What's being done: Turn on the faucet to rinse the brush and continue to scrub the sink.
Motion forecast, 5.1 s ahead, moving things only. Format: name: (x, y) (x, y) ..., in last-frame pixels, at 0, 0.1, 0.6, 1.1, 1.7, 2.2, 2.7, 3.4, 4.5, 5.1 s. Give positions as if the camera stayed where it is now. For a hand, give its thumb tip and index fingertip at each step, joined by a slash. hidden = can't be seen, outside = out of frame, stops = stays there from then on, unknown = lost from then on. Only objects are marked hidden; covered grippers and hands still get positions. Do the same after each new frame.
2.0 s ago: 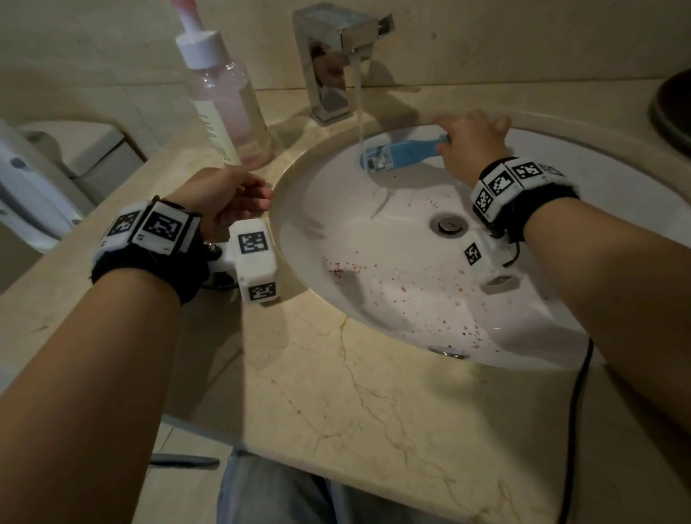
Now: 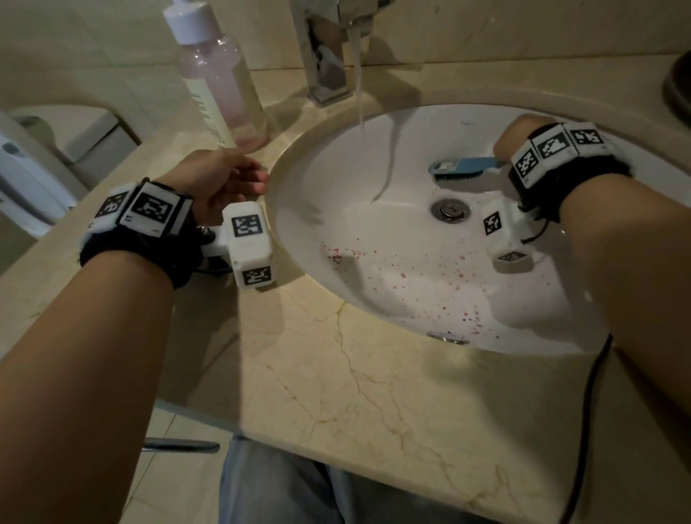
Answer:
blue scrub brush: hidden hidden hidden (463, 195) (474, 181) (420, 168) (437, 199) (441, 197) (535, 136) (505, 149)

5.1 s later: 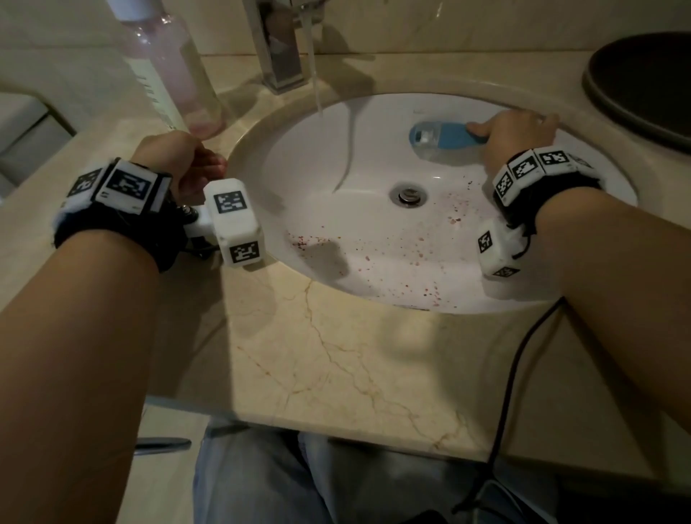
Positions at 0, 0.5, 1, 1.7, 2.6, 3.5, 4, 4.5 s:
blue scrub brush: (455, 135) (455, 148) (396, 168) (374, 189) (336, 202) (357, 230) (361, 242) (364, 239)
right hand: (489, 143)/(472, 135) (475, 150)/(477, 151) (428, 165)/(415, 163) (398, 178)/(385, 180) (362, 204)/(344, 198) (392, 220)/(362, 222) (396, 229)/(365, 233) (396, 227)/(367, 230)

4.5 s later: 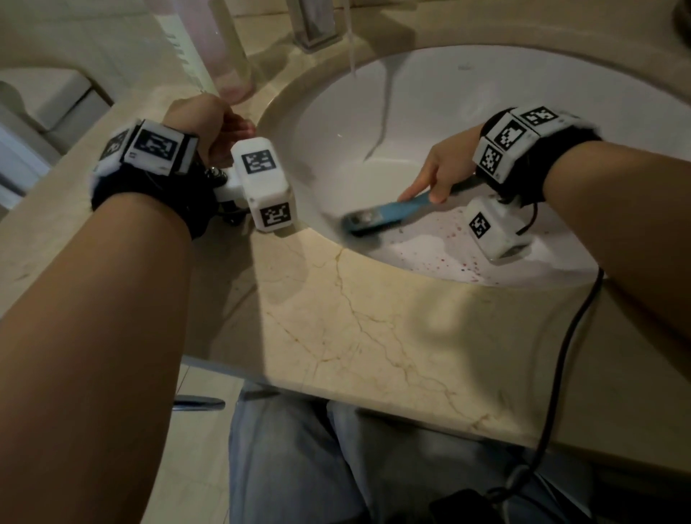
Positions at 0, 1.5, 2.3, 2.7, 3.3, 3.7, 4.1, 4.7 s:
blue scrub brush: (397, 211) (424, 224) (406, 179) (393, 186) (390, 229) (408, 227) (365, 214) (393, 182)
left hand: (224, 117)/(239, 120) (228, 114)/(240, 121) (227, 112)/(240, 123) (239, 102)/(240, 114) (249, 99)/(247, 105) (236, 108)/(243, 107) (229, 109)/(239, 113) (231, 106)/(242, 115)
right hand: (433, 198)/(401, 201) (455, 202)/(424, 207) (440, 171)/(418, 173) (430, 173)/(404, 176) (426, 209)/(390, 212) (438, 212)/(410, 220) (405, 197)/(370, 197) (420, 178)/(399, 175)

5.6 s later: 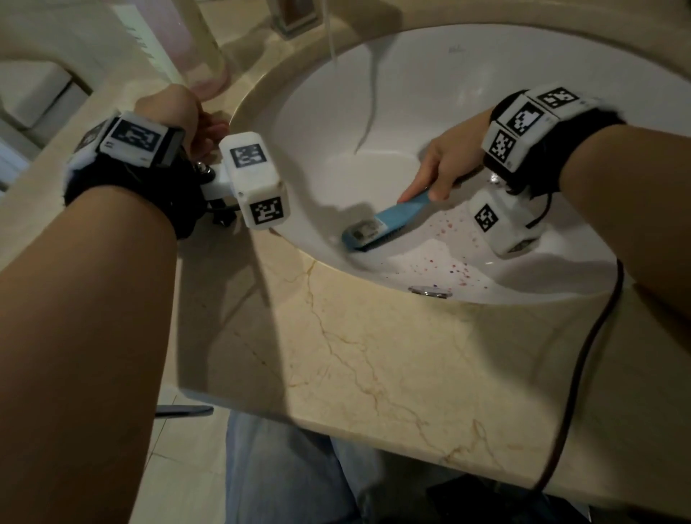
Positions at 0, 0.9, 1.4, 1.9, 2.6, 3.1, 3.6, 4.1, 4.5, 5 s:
blue scrub brush: (395, 217) (407, 178) (413, 191) (411, 184) (422, 195) (424, 205) (434, 214) (446, 214) (453, 205) (444, 221)
left hand: (193, 110)/(210, 115) (208, 99)/(223, 107) (210, 100)/(207, 108) (202, 104)/(215, 103) (199, 106)/(212, 110) (191, 121)/(207, 119) (194, 120)/(215, 119) (191, 120)/(211, 117) (192, 121)/(215, 106) (192, 123)/(211, 118)
right hand: (434, 195)/(399, 199) (435, 163)/(413, 161) (440, 174)/(418, 173) (438, 163)/(413, 171) (457, 176)/(428, 177) (456, 185)/(428, 191) (466, 189)/(432, 196) (471, 210)/(442, 206) (489, 182)/(450, 191) (479, 194)/(441, 205)

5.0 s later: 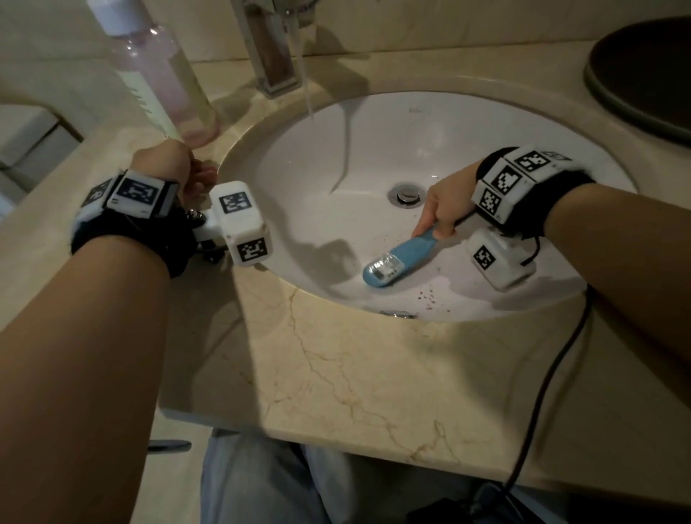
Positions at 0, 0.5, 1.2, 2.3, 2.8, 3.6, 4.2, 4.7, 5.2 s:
blue scrub brush: (411, 253) (421, 252) (432, 239) (460, 261) (412, 245) (423, 246) (407, 235) (389, 257) (373, 258)
right hand: (440, 229)/(408, 239) (433, 231)/(411, 239) (451, 217)/(428, 220) (468, 234)/(439, 242) (429, 224)/(412, 229) (445, 234)/(424, 239) (431, 224)/(415, 226) (412, 244)/(396, 247) (400, 246)/(383, 248)

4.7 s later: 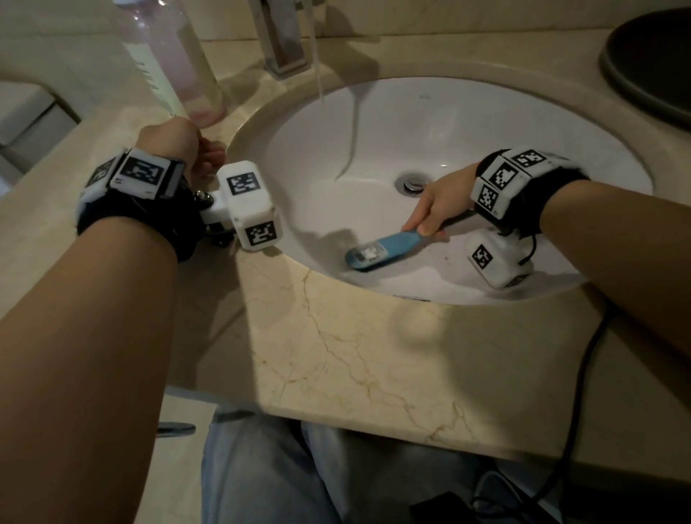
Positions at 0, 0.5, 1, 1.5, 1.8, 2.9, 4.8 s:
blue scrub brush: (396, 245) (380, 246) (435, 218) (431, 191) (443, 241) (403, 121) (338, 94)
left hand: (194, 146)/(206, 143) (190, 145)/(206, 144) (202, 137)/(207, 141) (193, 142)/(206, 143) (190, 145)/(208, 144) (203, 152)/(203, 139) (190, 127)/(199, 134)
right hand: (420, 232)/(403, 235) (408, 234)/(390, 236) (446, 220)/(438, 212) (452, 182)/(439, 182) (468, 226)/(445, 229) (436, 110)/(424, 109) (367, 70)/(357, 72)

